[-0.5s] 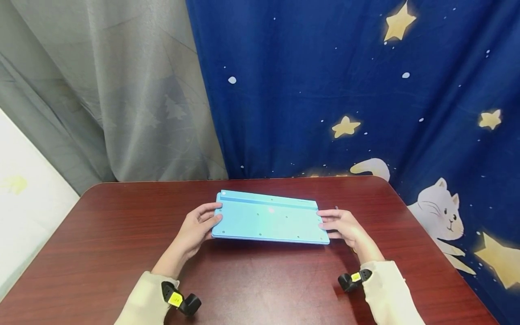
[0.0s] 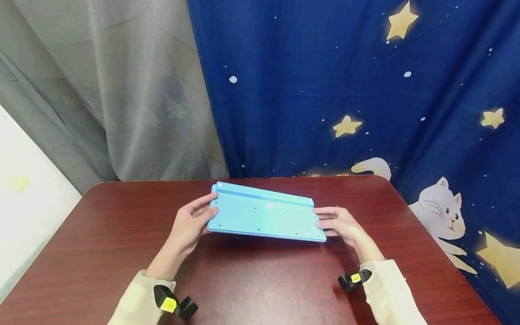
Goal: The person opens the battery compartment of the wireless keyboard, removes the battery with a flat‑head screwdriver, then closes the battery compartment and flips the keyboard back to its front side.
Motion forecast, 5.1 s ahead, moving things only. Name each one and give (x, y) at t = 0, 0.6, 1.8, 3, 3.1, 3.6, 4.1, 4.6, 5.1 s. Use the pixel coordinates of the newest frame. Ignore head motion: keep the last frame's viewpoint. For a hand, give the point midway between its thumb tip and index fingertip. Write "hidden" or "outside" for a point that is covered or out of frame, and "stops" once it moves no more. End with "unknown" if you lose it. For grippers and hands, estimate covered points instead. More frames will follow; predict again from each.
light blue wireless keyboard: (266, 213) (262, 209) (267, 205) (262, 183) (264, 183) (272, 186) (279, 186) (284, 184) (290, 184)
left hand: (212, 203) (209, 200) (214, 199) (243, 159) (246, 157) (254, 149) (263, 157) (261, 176) (254, 195)
right hand: (310, 218) (302, 218) (263, 225) (273, 205) (274, 204) (278, 203) (283, 198) (286, 196) (292, 193)

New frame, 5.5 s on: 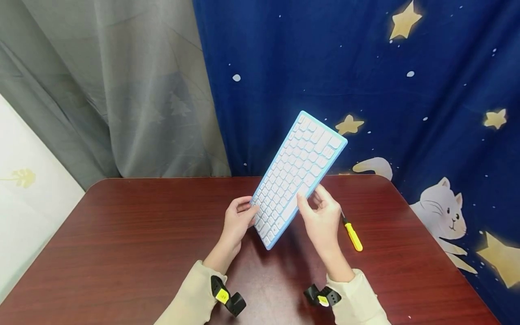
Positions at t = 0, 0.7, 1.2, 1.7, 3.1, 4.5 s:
light blue wireless keyboard: (295, 179) (298, 176) (300, 175) (293, 181) (264, 205) hidden
left hand: (250, 203) (244, 211) (239, 206) (232, 209) (197, 212) unknown
right hand: (297, 187) (303, 184) (306, 183) (305, 186) (321, 187) unknown

